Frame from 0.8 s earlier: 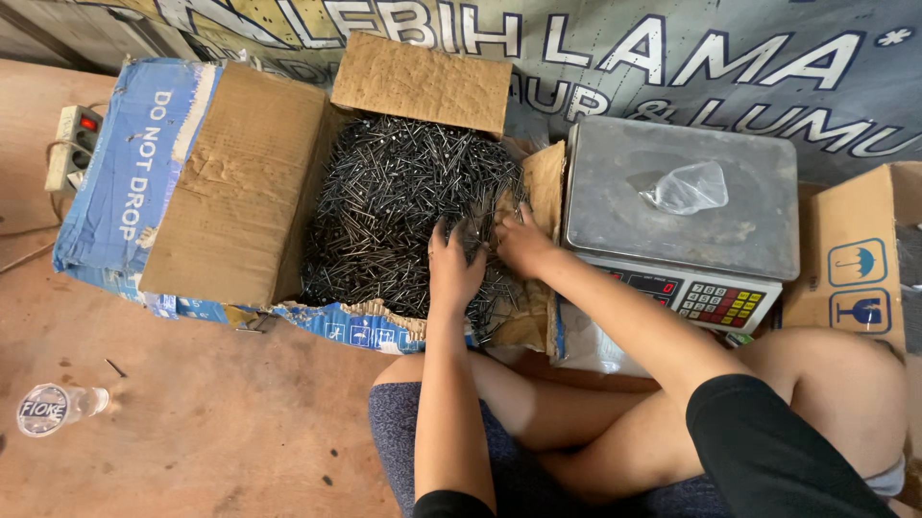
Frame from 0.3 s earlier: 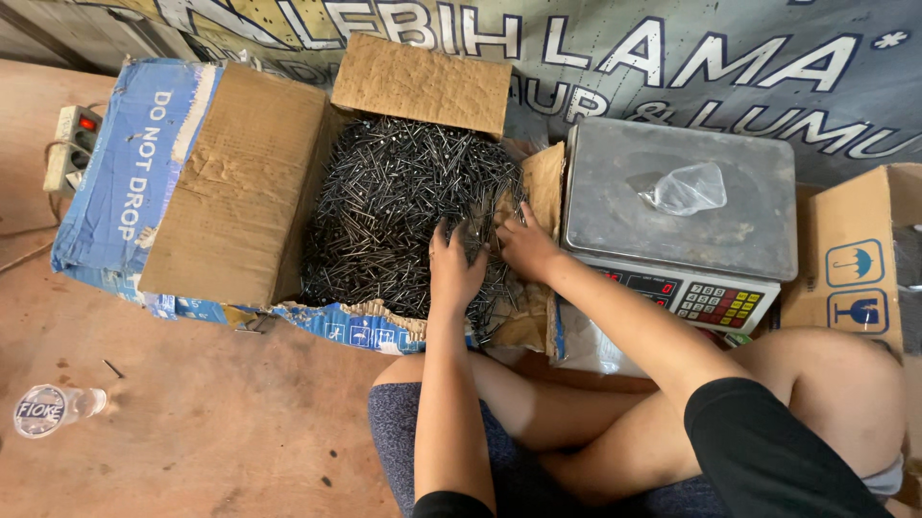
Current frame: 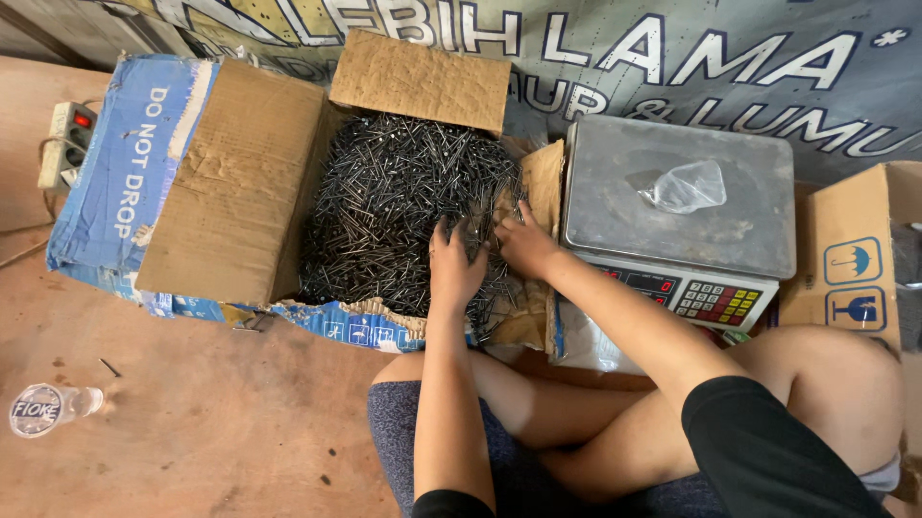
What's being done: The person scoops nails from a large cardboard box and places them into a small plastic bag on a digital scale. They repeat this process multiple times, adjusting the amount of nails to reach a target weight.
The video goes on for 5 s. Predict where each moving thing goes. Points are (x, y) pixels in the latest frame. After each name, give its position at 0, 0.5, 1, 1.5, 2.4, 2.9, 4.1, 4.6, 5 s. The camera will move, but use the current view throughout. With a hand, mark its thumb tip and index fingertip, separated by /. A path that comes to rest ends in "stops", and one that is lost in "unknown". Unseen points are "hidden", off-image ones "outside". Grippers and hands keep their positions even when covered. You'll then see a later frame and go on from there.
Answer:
small handful of dark nails: hidden hidden hidden (488, 228) (489, 231) (628, 199) (699, 174) stops
left hand: (492, 245)/(467, 219) (493, 246)/(468, 216) (492, 248)/(468, 217) (493, 250)/(476, 228) (499, 260)/(481, 228) (570, 271)/(557, 234) (680, 186)/(679, 184) (674, 209)/(679, 187) (673, 189)/(668, 183)
right hand: (504, 256)/(505, 257) (501, 271)/(499, 267) (493, 275)/(486, 253) (476, 245)/(488, 249) (470, 248)/(476, 248) (615, 223)/(620, 224) (695, 193)/(697, 188) (706, 195)/(704, 187) (705, 192)/(702, 181)

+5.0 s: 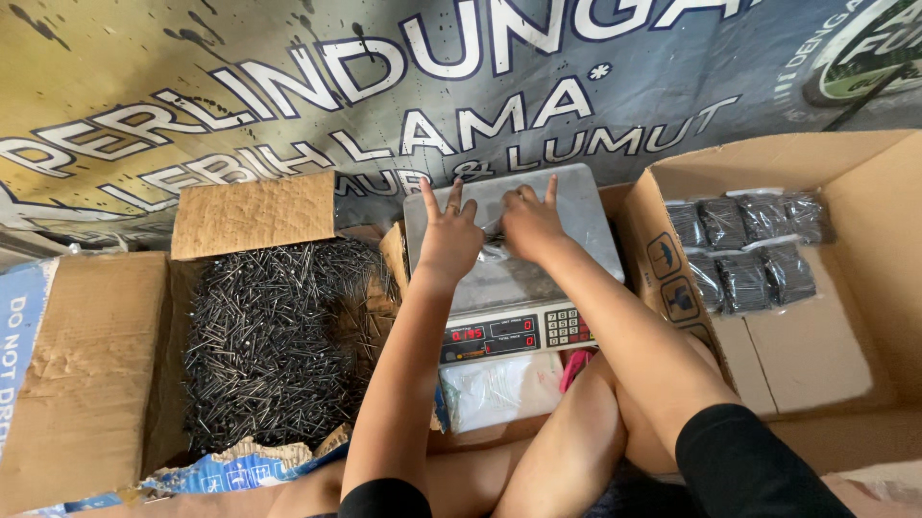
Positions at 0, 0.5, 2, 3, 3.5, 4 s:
left hand: (477, 253)/(475, 247) (464, 251)/(469, 252) (479, 256)/(469, 252) (486, 271)/(489, 246) (392, 431)/(374, 383) (400, 442)/(360, 382)
right hand: (509, 245)/(504, 236) (485, 259)/(479, 250) (511, 248)/(509, 237) (542, 248)/(531, 232) (602, 301)/(604, 268) (593, 325)/(594, 300)

